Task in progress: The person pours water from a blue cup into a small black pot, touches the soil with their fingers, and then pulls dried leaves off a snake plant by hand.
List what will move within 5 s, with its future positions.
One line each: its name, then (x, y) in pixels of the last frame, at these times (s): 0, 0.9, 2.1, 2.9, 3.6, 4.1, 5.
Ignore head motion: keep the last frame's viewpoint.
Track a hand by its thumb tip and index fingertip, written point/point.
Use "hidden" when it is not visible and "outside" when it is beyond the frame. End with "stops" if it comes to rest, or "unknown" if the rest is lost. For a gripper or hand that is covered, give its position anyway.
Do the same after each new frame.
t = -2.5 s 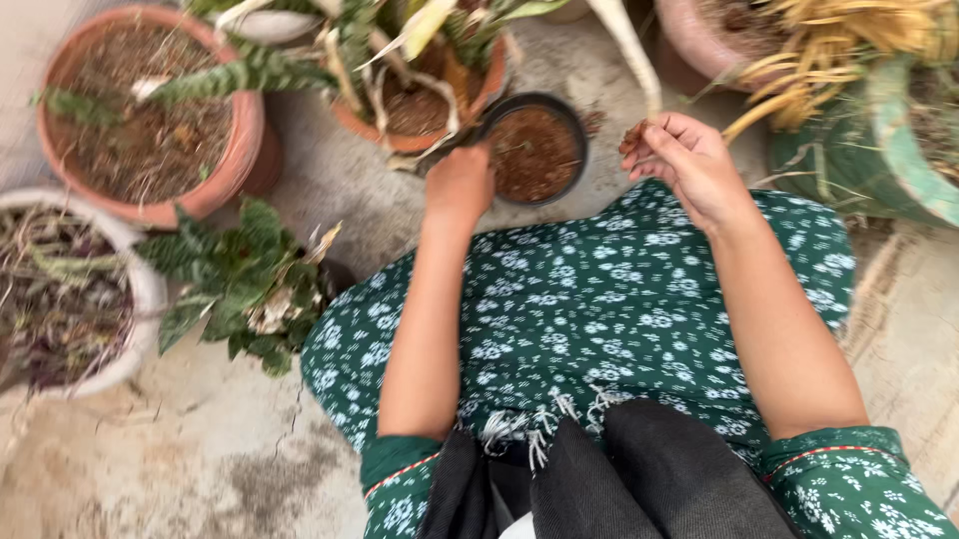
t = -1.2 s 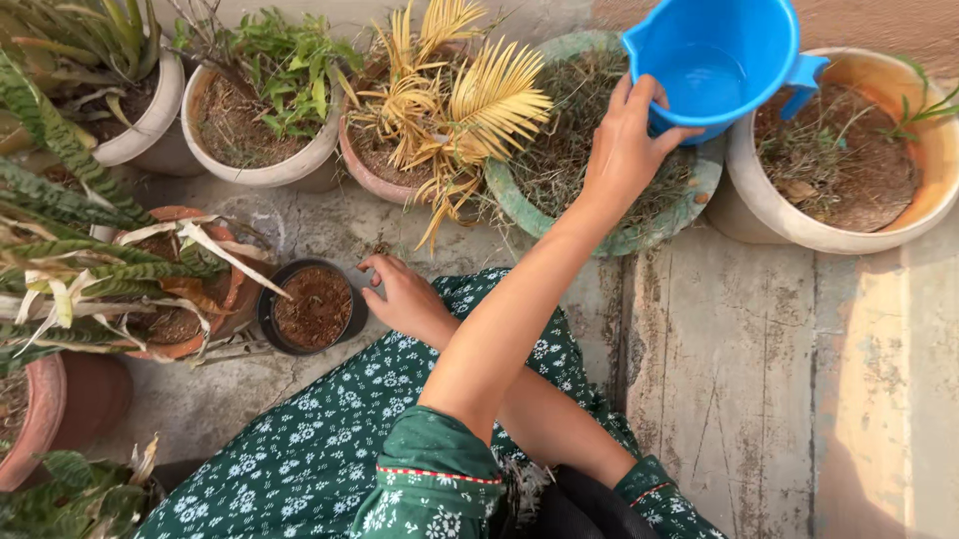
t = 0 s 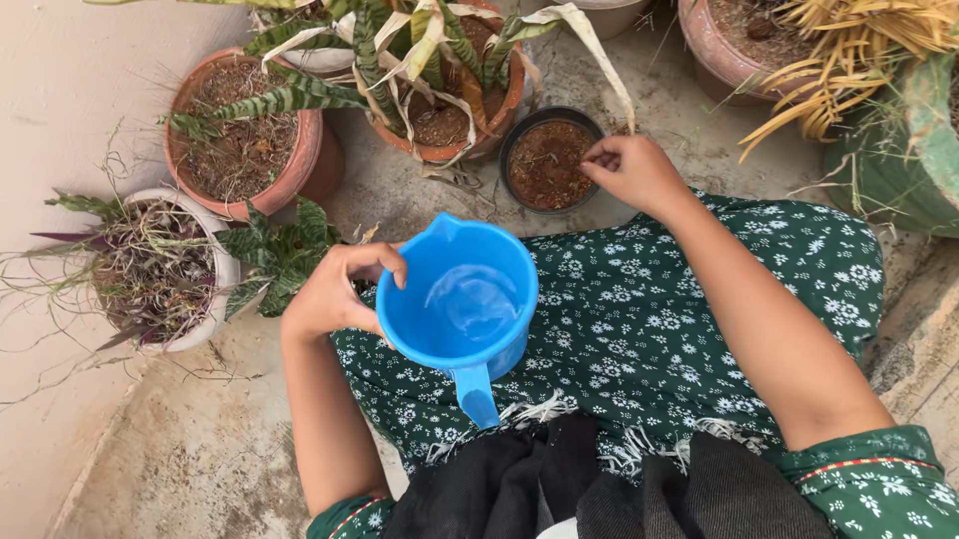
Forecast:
blue plastic cup with handle and spout: (458, 304) (520, 271) (524, 262) (529, 261) (531, 261) stops
left hand: (402, 335)/(397, 286) (465, 288)/(465, 245) (472, 267)/(471, 232) (482, 268)/(476, 233) (484, 266)/(479, 231) (490, 262)/(483, 229) (493, 264)/(486, 229)
right hand: (588, 172)/(590, 163) (557, 212)/(560, 206) (551, 216)/(555, 217) (549, 212)/(549, 212) (552, 207)/(550, 207) (548, 204)/(555, 211) (559, 210)/(555, 207)

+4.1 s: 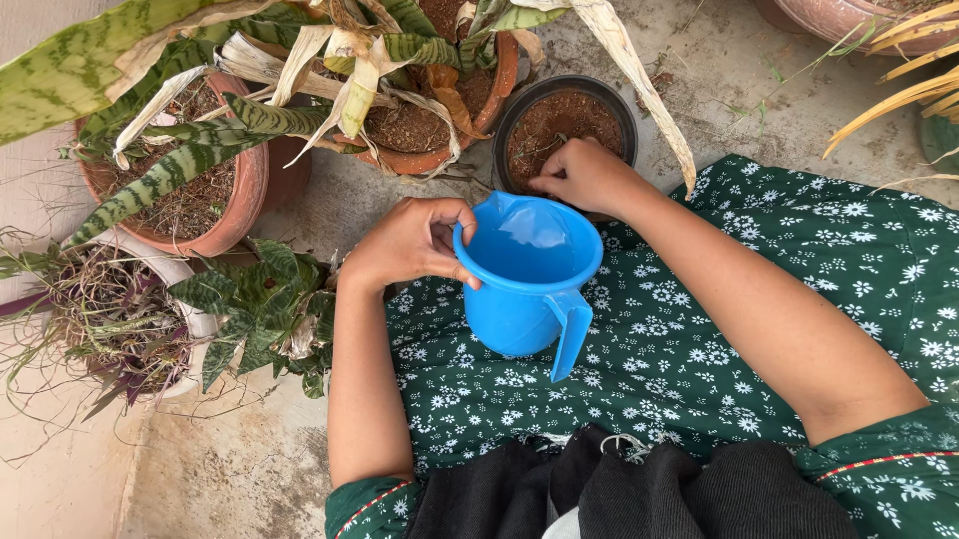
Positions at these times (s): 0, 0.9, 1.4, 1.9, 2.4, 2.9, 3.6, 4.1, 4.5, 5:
blue plastic cup with handle and spout: (527, 274) (533, 274) (534, 273) (537, 274) (550, 277) (555, 278) (530, 275) (523, 275) stops
left hand: (479, 287)/(464, 246) (483, 289)/(467, 246) (486, 285)/(471, 244) (484, 280)/(474, 245) (494, 283)/(488, 246) (501, 278)/(495, 243) (470, 309)/(465, 259) (468, 317)/(464, 264) stops
right hand: (535, 185)/(545, 188) (548, 189)/(544, 185) (543, 194)/(538, 186) (540, 191)/(539, 187) (538, 192)/(533, 192) (540, 193)/(533, 188) (558, 157)/(549, 151) (586, 127)/(581, 119) (571, 125)/(579, 117) (595, 119)/(563, 117)

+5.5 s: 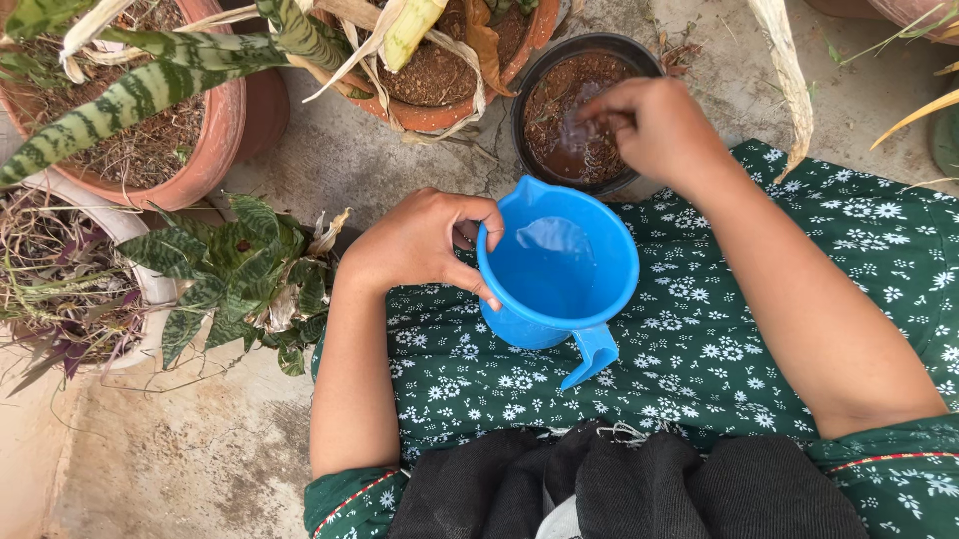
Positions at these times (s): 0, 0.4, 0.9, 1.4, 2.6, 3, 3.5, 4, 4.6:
blue plastic cup with handle and spout: (557, 265) (560, 264) (563, 265) (572, 264) stops
left hand: (494, 308)/(488, 247) (498, 303)/(487, 246) (506, 291)/(495, 235) (523, 274)/(509, 226) (521, 310)/(509, 250) stops
right hand: (612, 118)/(582, 109) (619, 79)/(602, 79) (575, 157)/(564, 153) (572, 175)/(556, 167) (651, 108)/(626, 109) (645, 109)/(613, 106) (624, 124)/(613, 97) (630, 126)/(612, 109) (625, 120)/(616, 113)

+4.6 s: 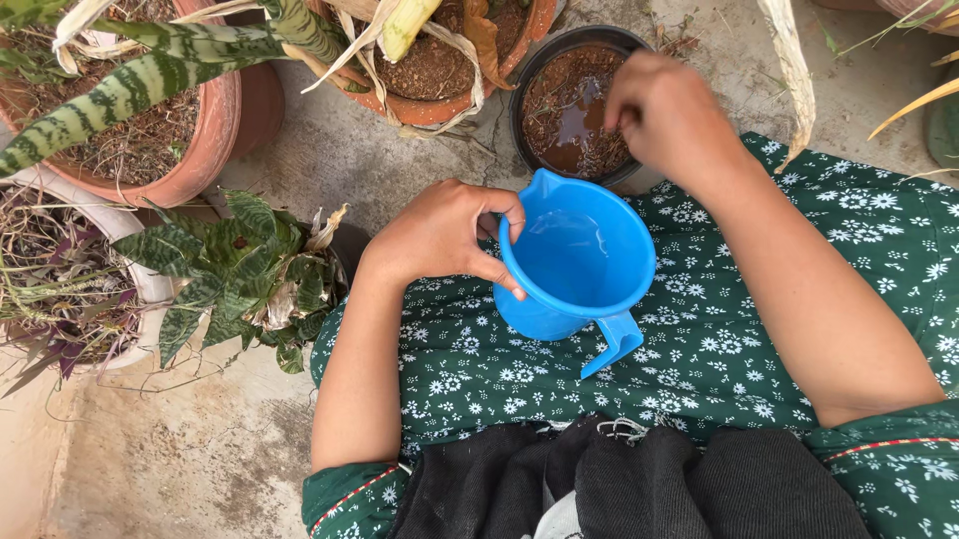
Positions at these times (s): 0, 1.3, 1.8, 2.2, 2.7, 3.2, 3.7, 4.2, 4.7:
left hand: (517, 298)/(506, 241) (519, 299)/(506, 242) (517, 300)/(505, 243) (516, 298)/(505, 242) (520, 269)/(506, 222) (520, 242)/(502, 199) (514, 270)/(501, 217) stops
right hand: (621, 108)/(611, 101) (636, 40)/(590, 93) (614, 100)/(610, 98) (619, 94)/(606, 115) (574, 128)/(563, 140) (578, 152)/(555, 145) (596, 140)/(590, 134) (643, 110)/(628, 112) (601, 110)/(587, 107)

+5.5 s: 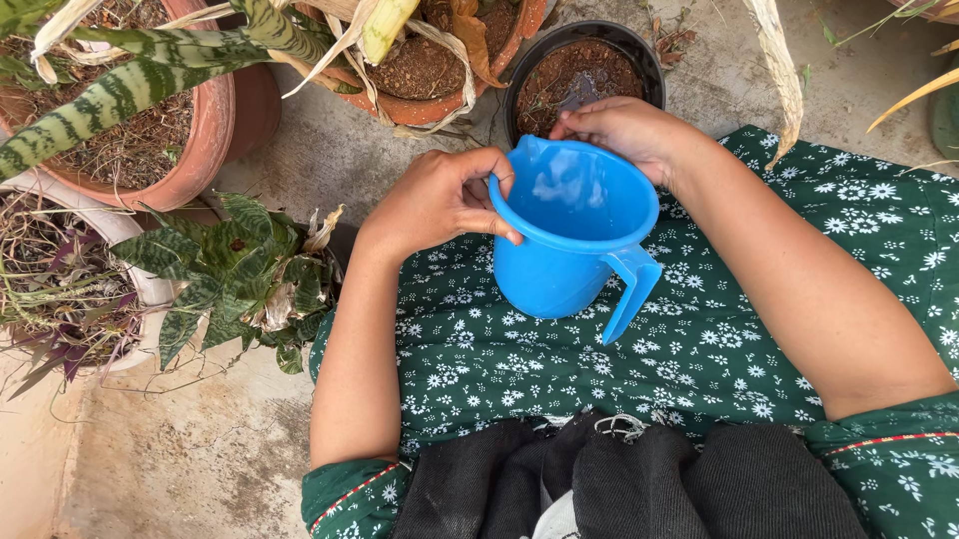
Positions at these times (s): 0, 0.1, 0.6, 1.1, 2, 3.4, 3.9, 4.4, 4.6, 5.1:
blue plastic cup with handle and spout: (571, 228) (572, 227) (586, 246) (583, 242) (579, 240) (585, 249) (585, 254) (586, 245) stops
left hand: (520, 245)/(503, 197) (517, 262)/(505, 207) (529, 296)/(521, 233) (524, 290)/(512, 231) (522, 292)/(510, 231) (528, 274)/(513, 219) (531, 263)/(513, 212) (532, 265)/(511, 205) (531, 290)/(517, 223) (536, 300)/(523, 234)
right hand: (567, 115)/(554, 137) (571, 105)/(565, 122) (606, 32)/(584, 22) (622, 74)/(614, 73) (649, 18)/(644, 79) (571, 108)/(569, 137) (567, 122)/(582, 145) (567, 118)/(586, 138) (573, 96)/(604, 123) (622, 88)/(603, 99)

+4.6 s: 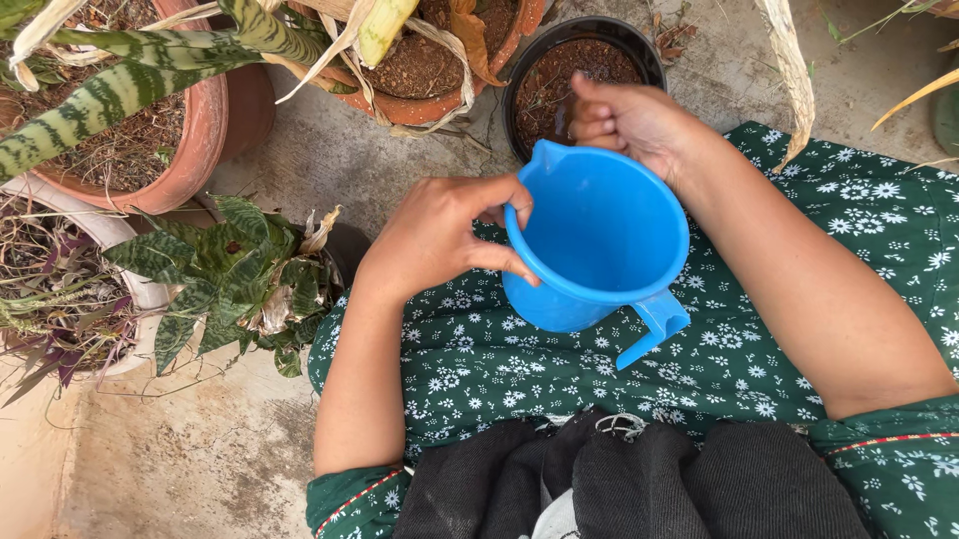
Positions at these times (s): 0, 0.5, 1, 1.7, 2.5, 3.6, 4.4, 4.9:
left hand: (536, 286)/(520, 218) (541, 296)/(526, 229) (541, 300)/(526, 236) (542, 307)/(526, 241) (539, 271)/(512, 212) (526, 317)/(514, 246) (532, 320)/(522, 257) (530, 322)/(523, 257)
right hand: (574, 85)/(606, 113) (625, 77)/(606, 88) (606, 82)/(596, 76) (612, 89)/(601, 82) (561, 102)/(562, 136) (613, 35)/(638, 70) (582, 41)/(553, 43) (614, 58)/(602, 27)

